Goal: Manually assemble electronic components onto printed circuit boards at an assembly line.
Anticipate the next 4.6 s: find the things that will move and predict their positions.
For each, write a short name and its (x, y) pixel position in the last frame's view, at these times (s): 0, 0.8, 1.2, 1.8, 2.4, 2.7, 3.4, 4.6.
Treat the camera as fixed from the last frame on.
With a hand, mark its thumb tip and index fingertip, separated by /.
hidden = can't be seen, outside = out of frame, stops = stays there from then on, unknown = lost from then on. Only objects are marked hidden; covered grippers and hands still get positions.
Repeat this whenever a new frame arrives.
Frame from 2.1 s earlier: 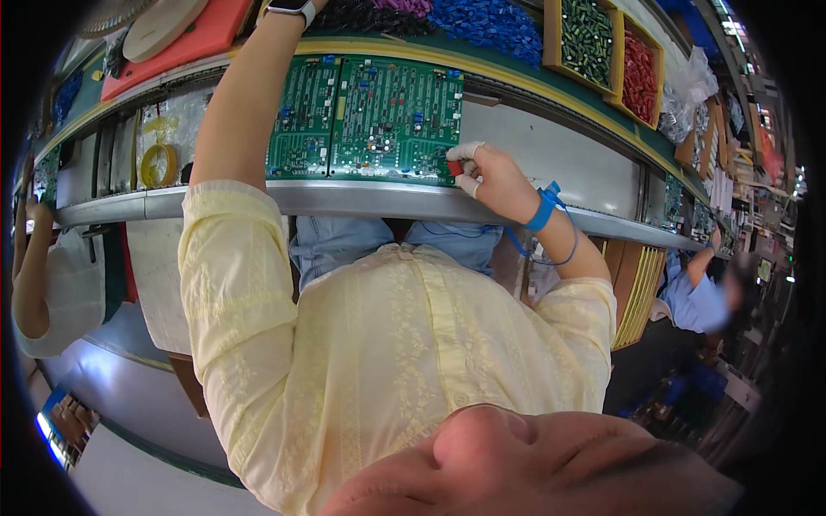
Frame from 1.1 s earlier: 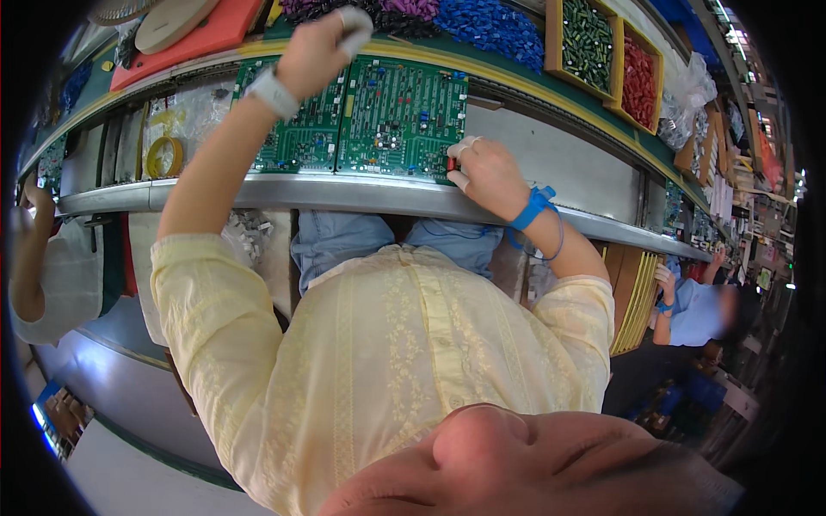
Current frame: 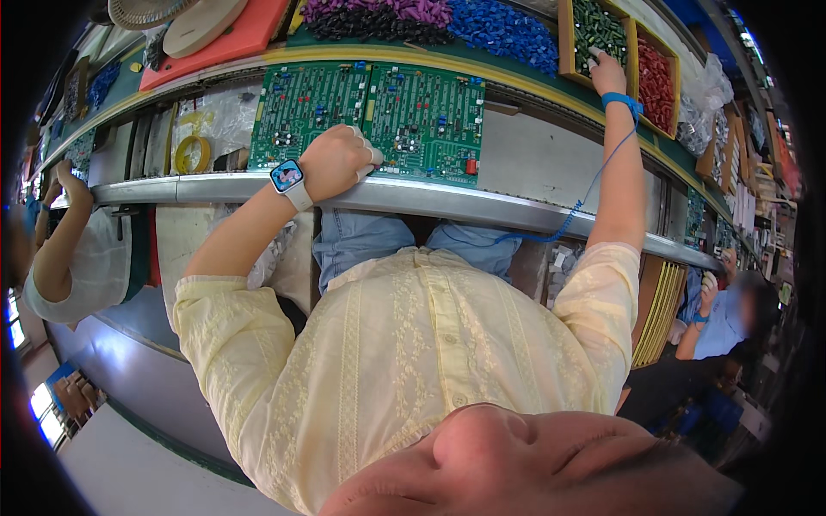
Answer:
dark green capacitor: hidden (596, 58) (471, 113) (405, 124) (412, 131) (421, 130) hidden hidden
dark green capacitor: hidden hidden (482, 117) (448, 128) (439, 126) (437, 125) (429, 134) hidden
left hand: (367, 167)/(374, 164) (376, 159)/(388, 136) (454, 134)/(462, 111) (397, 126)/(400, 115) (407, 136)/(413, 128) (406, 139)/(419, 135) (418, 92)/(423, 82) (440, 105)/(446, 100)
right hand: (589, 59)/(591, 48) (590, 54)/(594, 49) (480, 124)/(473, 106) (445, 137)/(442, 120) (444, 134)/(438, 124) (442, 129)/(434, 123) (437, 135)/(435, 129) (459, 117)/(458, 111)

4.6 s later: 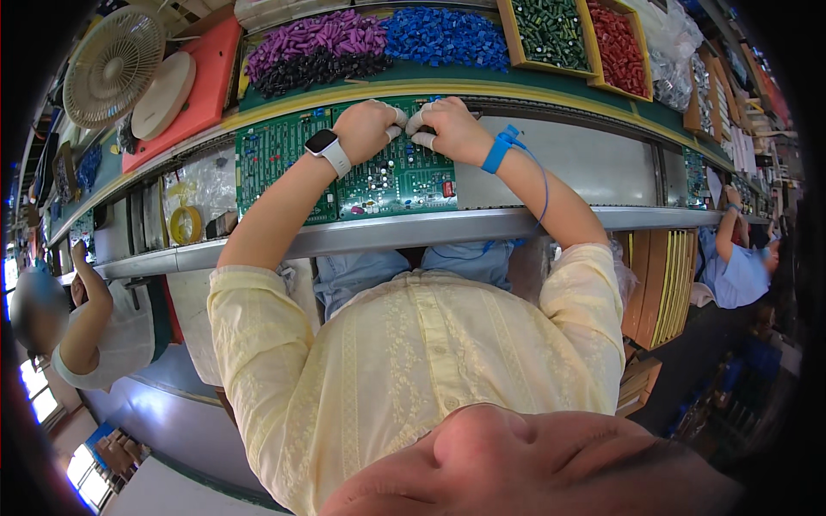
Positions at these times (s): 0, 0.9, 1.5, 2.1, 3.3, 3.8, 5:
small blue capacitor: hidden hidden (437, 54) (398, 131) (408, 135) (411, 135) hidden
left hand: (396, 132)/(401, 125) (398, 125)/(399, 113) (433, 63)/(437, 56) (396, 134)/(397, 127) (402, 136)/(406, 129) (407, 136)/(416, 131) (258, 304)/(256, 300)
right hand: (416, 139)/(414, 134) (417, 139)/(413, 134) (433, 113)/(426, 112) (472, 101)/(467, 96) (603, 279)/(601, 282) (579, 268)/(579, 271) (531, 180)/(525, 152)

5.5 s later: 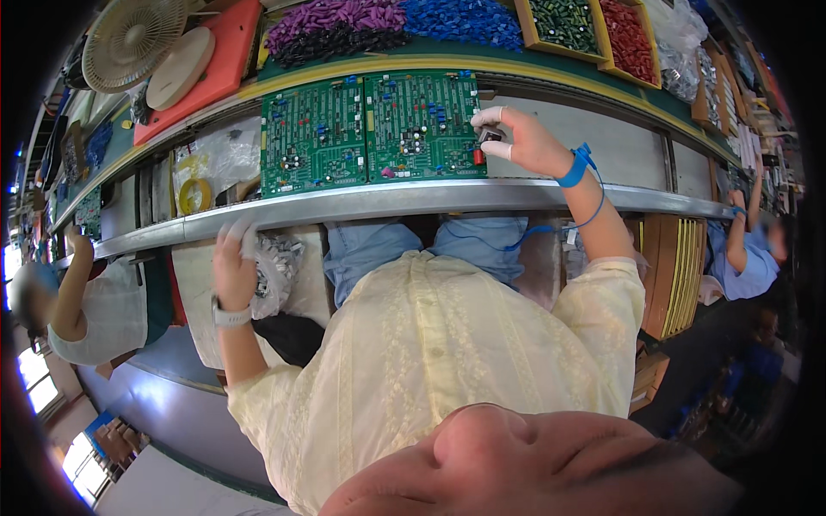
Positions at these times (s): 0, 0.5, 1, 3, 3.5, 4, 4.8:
metal heat sink component: (490, 134) (487, 137) (470, 140) (481, 148) stops
white plastic connector: (245, 232) (378, 148) (380, 160) (411, 162) stops
left hand: (259, 228)/(255, 211) (377, 156)/(375, 148) (381, 166)/(379, 160) unknown

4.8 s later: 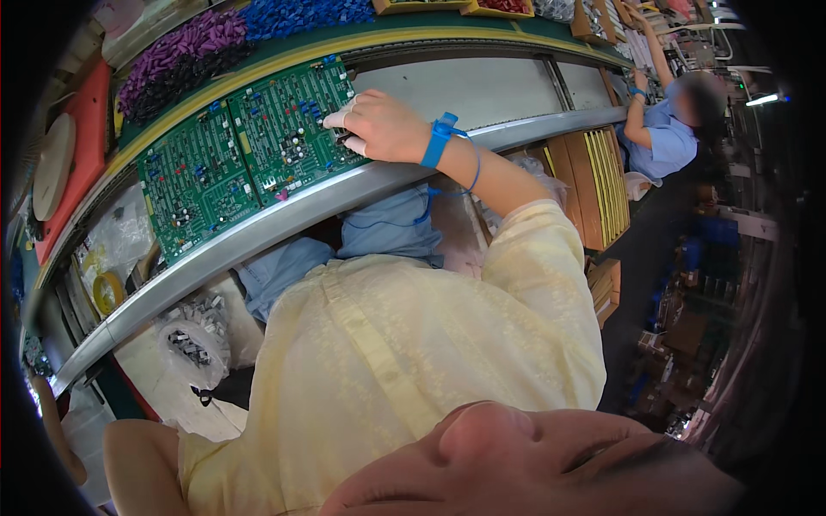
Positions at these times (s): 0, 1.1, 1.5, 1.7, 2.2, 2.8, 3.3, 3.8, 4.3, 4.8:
green circuit board panel: (243, 151) (257, 146) stops
small black capacitor: hidden hidden hidden hidden (184, 91) (200, 182) (206, 182) (207, 178) (212, 175) (216, 172)
red film capacitor: hidden hidden hidden hidden hidden hidden outside (314, 68) (261, 183) (264, 182)
left hand: (191, 163)/(183, 127) (165, 231)/(148, 223) (174, 209)/(156, 187) (172, 115)/(174, 97) (180, 102)/(184, 89) (197, 191)/(199, 183) (201, 193)/(204, 184) (201, 188)/(204, 178) (207, 184)/(210, 176) (208, 183)/(211, 180)
right hand: (349, 141)/(328, 123) (341, 67)/(329, 54) (295, 37)/(292, 29) outside outside outside outside (334, 71)/(322, 52) (279, 182)/(270, 171) (280, 180)/(273, 171)

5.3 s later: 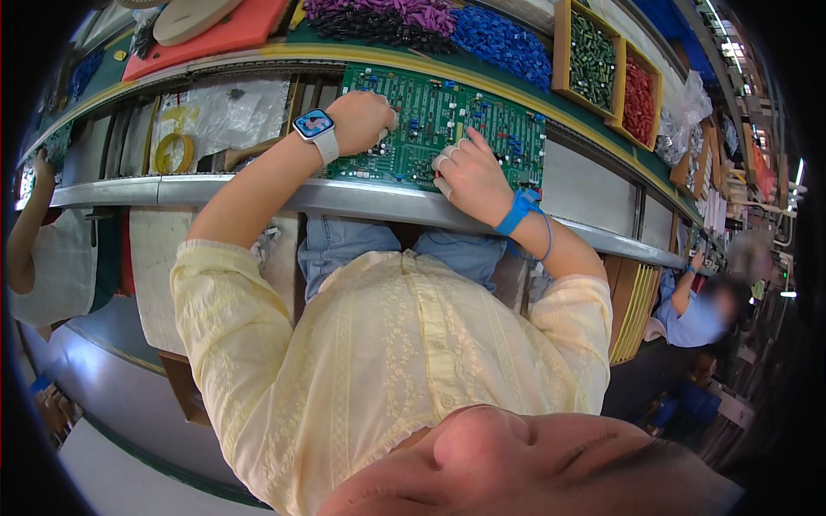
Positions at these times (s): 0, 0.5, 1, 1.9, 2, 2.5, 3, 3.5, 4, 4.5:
red film capacitor: (439, 175) (458, 172) stops
small blue capacitor: hidden hidden (503, 68) (415, 112) (414, 114) (415, 123) (415, 123) hidden hidden hidden
small blue capacitor: hidden hidden (465, 31) (419, 58) (410, 76) (404, 110) (406, 111) (411, 113) hidden hidden
small blue capacitor: hidden hidden hidden hidden hidden (485, 57) (482, 63) (466, 69) (426, 98) (419, 106)
left hand: (377, 130)/(385, 127) (394, 118)/(396, 114) (462, 47)/(461, 44) (418, 64)/(426, 52) (407, 79)/(412, 66) (403, 112)/(404, 107) (404, 113)/(403, 111) (406, 119)/(406, 115) (362, 3)/outside outside
right hand: (443, 177)/(441, 169) (479, 114)/(476, 104) (498, 74)/(499, 70) (419, 117)/(414, 112) (419, 118)/(414, 112) (479, 59)/(484, 58) (482, 67)/(483, 64) (464, 72)/(463, 67) (425, 104)/(417, 97) (421, 110)/(414, 106)

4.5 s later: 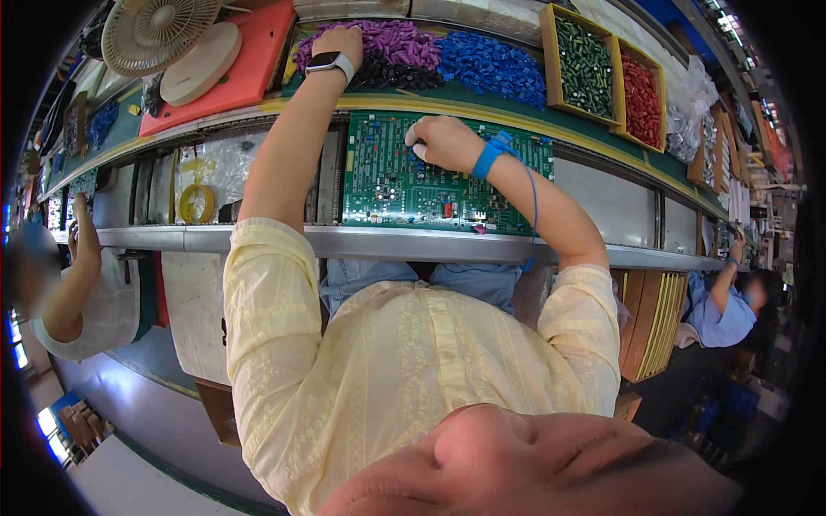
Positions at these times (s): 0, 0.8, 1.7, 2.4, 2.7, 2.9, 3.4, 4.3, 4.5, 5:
purple capacitor: hidden hidden (335, 38) (358, 147) (366, 211) stops
dark green capacitor: hidden hidden hidden hidden hidden hidden (591, 88) (438, 187) (412, 194) (391, 175)
dark green capacitor: hidden hidden hidden hidden hidden hidden hidden (454, 185) (434, 194) (421, 177)
left hand: (350, 40)/(350, 36) (354, 41)/(352, 39) (338, 40)/(334, 32) (360, 151)/(363, 138) (360, 213)/(364, 204) (359, 214)/(364, 205) (359, 216)/(366, 207) (367, 216)/(374, 201) (400, 205)/(404, 186) (380, 180)/(384, 171)
right hand: (419, 147)/(412, 144) (421, 149)/(411, 144) (583, 90)/(589, 80) (587, 90)/(591, 83) (587, 90)/(588, 82) (586, 90)/(588, 82) (590, 87)/(593, 82) (442, 195)/(433, 181) (429, 204)/(420, 189) (425, 183)/(420, 172)

